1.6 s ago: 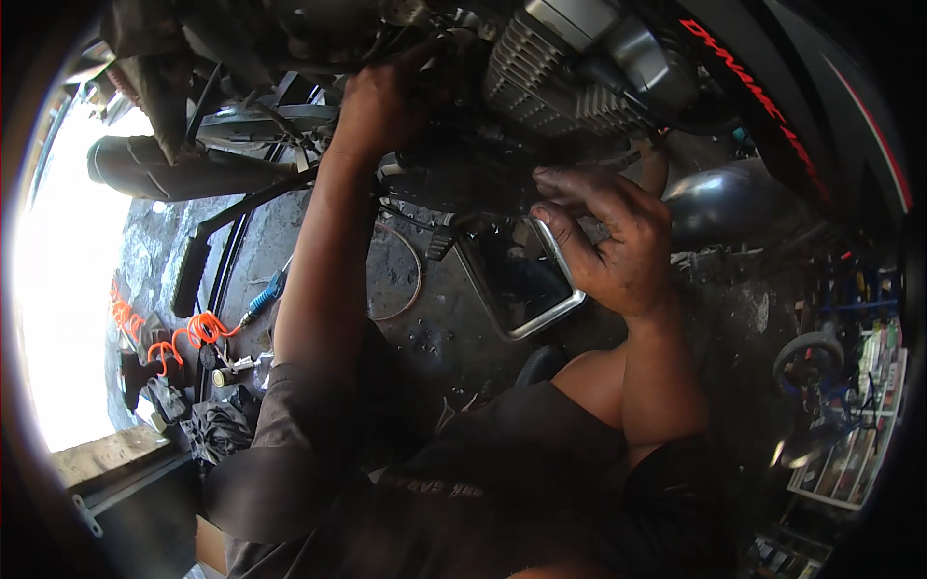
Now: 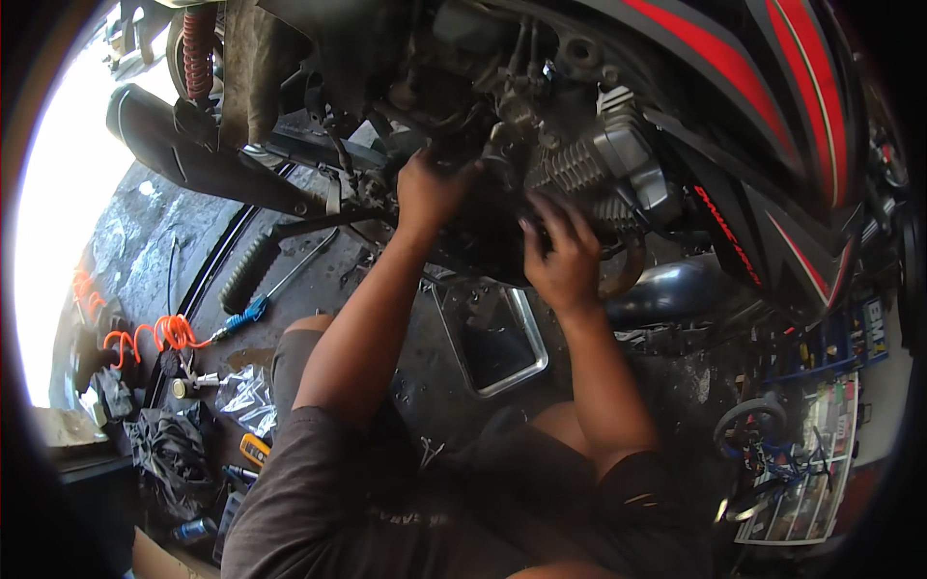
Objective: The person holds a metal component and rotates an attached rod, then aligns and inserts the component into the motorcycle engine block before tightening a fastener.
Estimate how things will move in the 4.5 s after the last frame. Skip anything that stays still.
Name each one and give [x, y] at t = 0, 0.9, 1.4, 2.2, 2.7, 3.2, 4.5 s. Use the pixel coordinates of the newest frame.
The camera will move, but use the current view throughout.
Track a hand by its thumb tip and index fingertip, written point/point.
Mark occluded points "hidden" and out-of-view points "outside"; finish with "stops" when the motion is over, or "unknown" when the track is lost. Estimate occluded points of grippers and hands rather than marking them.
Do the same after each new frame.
left hand: [475, 164]/[454, 147] [475, 164]/[471, 151] [475, 167]/[473, 148] [475, 167]/[471, 149] [470, 162]/[466, 155] [471, 155]/[458, 145] [480, 166]/[467, 119]
right hand: [526, 225]/[535, 191] [521, 174]/[518, 143] [524, 176]/[523, 147] [521, 165]/[518, 150] [514, 166]/[519, 145] [516, 150]/[514, 140] [546, 427]/[543, 389]

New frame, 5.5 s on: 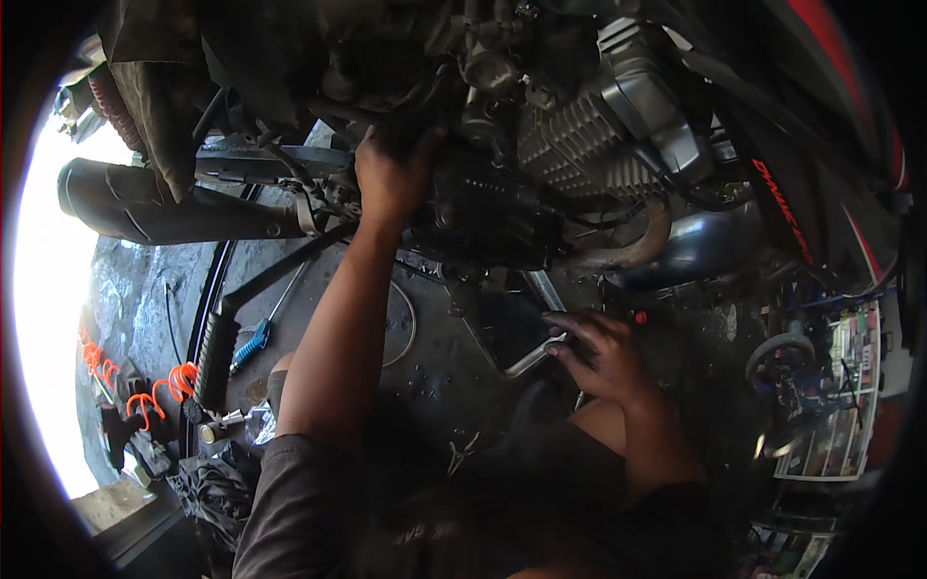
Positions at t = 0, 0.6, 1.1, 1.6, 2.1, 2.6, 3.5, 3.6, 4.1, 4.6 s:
left hand: [441, 134]/[426, 119] [448, 128]/[432, 117] [447, 130]/[429, 123] [444, 127]/[428, 128] [444, 127]/[428, 119] [440, 130]/[418, 134] [443, 133]/[423, 105] [441, 130]/[421, 107] [446, 134]/[428, 124] [457, 151]/[431, 136]
right hand: [552, 350]/[549, 316] [484, 171]/[519, 101] [493, 154]/[512, 98] [496, 159]/[512, 102] [493, 163]/[510, 106] [504, 159]/[507, 106] [433, 328]/[435, 315] [428, 342]/[414, 317] [429, 271]/[427, 252] [410, 284]/[411, 271]

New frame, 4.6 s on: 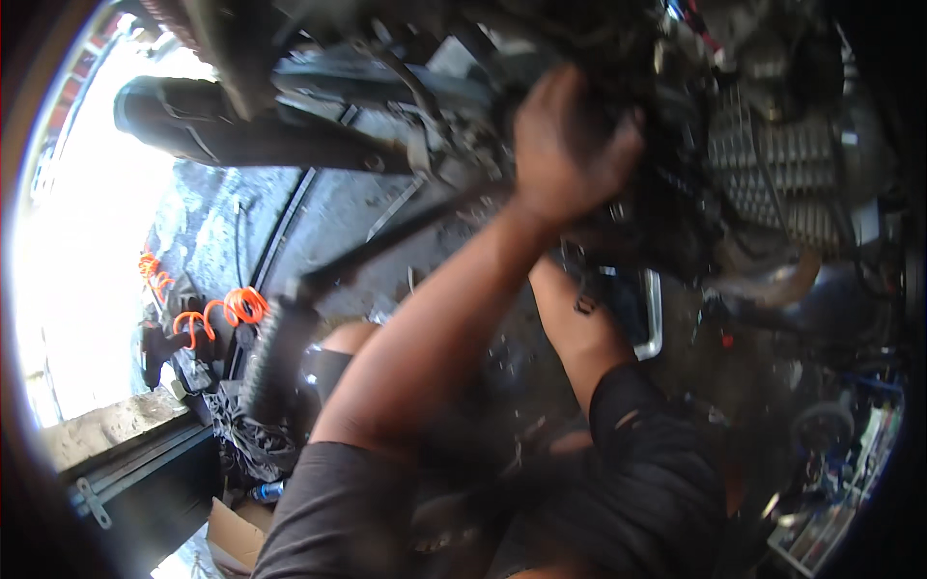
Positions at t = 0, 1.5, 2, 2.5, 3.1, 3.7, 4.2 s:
left hand: [634, 124]/[602, 94] [627, 305]/[623, 289] [569, 287]/[576, 274] [594, 251]/[590, 220] [656, 94]/[650, 69] [595, 79]/[584, 30] [716, 316]/[700, 262]
right hand: [511, 243]/[515, 230] [647, 301]/[648, 283] [615, 323]/[622, 294] [646, 347]/[657, 310] [664, 378]/[674, 359] [670, 358]/[676, 339] [731, 333]/[761, 310]

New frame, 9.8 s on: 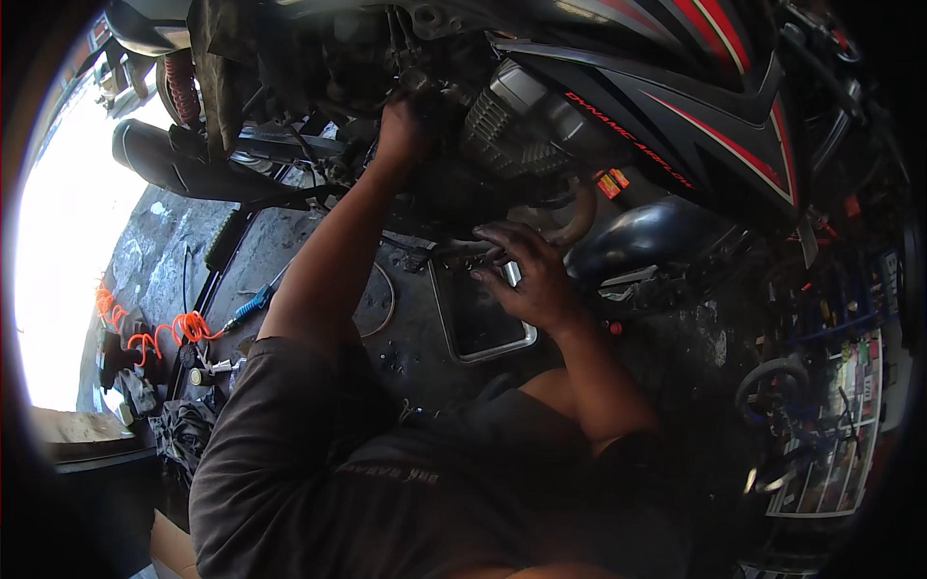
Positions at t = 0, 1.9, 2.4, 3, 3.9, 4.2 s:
left hand: [452, 104]/[440, 97] [436, 126]/[437, 103] [424, 126]/[424, 109] [446, 126]/[439, 95] [447, 114]/[436, 87] [444, 110]/[434, 88]

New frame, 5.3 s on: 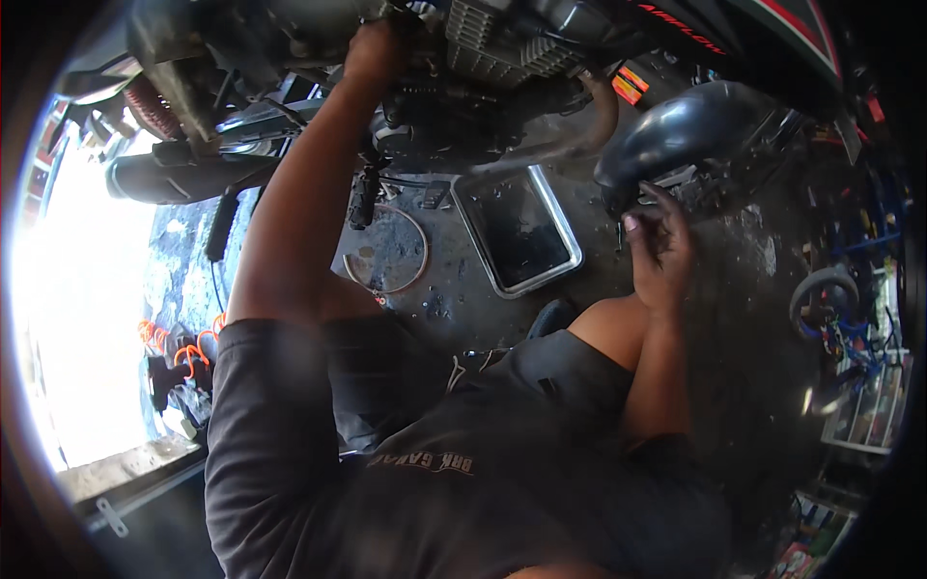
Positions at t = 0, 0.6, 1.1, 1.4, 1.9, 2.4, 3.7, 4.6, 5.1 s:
small metal bolt: hidden hidden hidden hidden [412, 215] [475, 201] hidden hidden hidden
left hand: [416, 37]/[410, 25] [428, 205]/[421, 173] [457, 324]/[481, 293] [435, 299]/[454, 268] [415, 221]/[412, 207] [462, 215]/[463, 201] [367, 56]/[365, 43] [390, 62]/[377, 55] [379, 70]/[371, 62]
right hand: [630, 218]/[642, 185] [550, 301]/[540, 278] [433, 204]/[439, 191] [442, 219]/[444, 211] [444, 255]/[429, 239] [480, 223]/[473, 204] [506, 213]/[504, 202] [486, 199]/[479, 184] [472, 193]/[469, 178]

